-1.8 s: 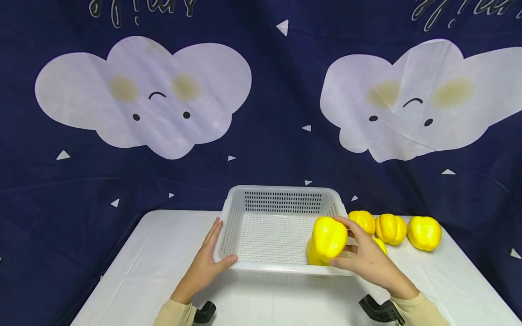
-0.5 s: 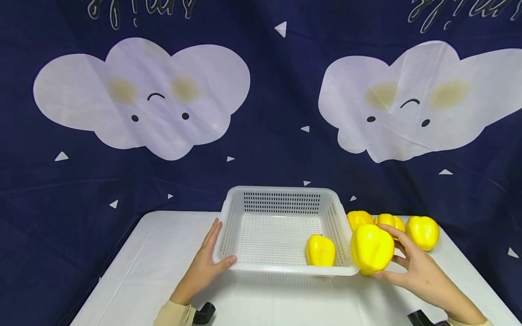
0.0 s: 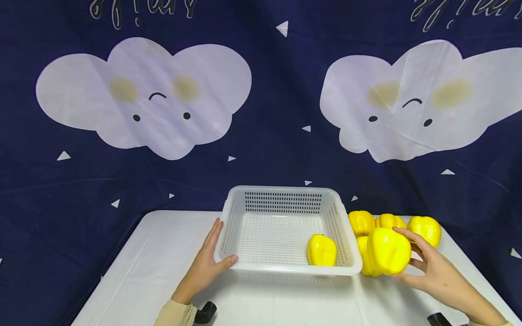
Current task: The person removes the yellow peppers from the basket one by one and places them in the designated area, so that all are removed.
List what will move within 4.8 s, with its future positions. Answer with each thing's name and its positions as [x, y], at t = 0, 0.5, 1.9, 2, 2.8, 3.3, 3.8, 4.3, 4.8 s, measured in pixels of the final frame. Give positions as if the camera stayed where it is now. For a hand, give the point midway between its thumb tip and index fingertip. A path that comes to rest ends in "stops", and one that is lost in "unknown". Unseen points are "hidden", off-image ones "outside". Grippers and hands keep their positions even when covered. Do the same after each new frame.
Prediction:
yellow bell pepper: [389, 251] [399, 251] [409, 256] [408, 257] [404, 261] stops
right hand: [395, 253] [405, 252] [416, 258] [415, 260] [410, 262] [409, 262] [409, 261] [414, 256] [406, 244]

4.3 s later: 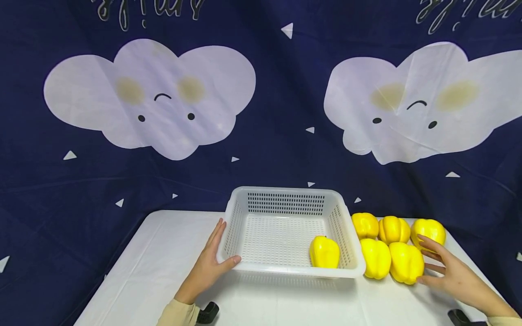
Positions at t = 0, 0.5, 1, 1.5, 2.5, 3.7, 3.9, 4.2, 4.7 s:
right hand: [418, 258] [410, 247] [391, 238] [370, 235] [335, 238] [318, 248] stops

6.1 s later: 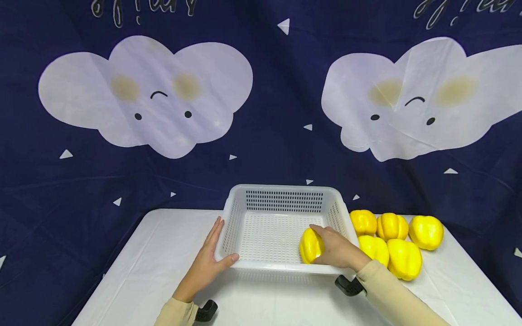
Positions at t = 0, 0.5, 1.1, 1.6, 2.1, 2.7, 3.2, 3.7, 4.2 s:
yellow bell pepper: [313, 245] [314, 243] [321, 239] [330, 236] [341, 234] [360, 233] [375, 237] [389, 240] [406, 246]
right hand: [313, 246] [315, 242] [322, 238] [330, 236] [342, 235] [361, 234] [376, 237] [392, 242] [410, 247]

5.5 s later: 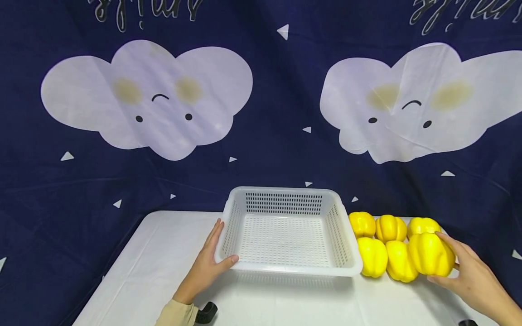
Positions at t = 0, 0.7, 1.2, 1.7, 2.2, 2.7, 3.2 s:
yellow bell pepper: [431, 254] [444, 258] [444, 263] [441, 267] [438, 267] [438, 267] hidden
right hand: [437, 256] [449, 259] [448, 263] [444, 267] stops

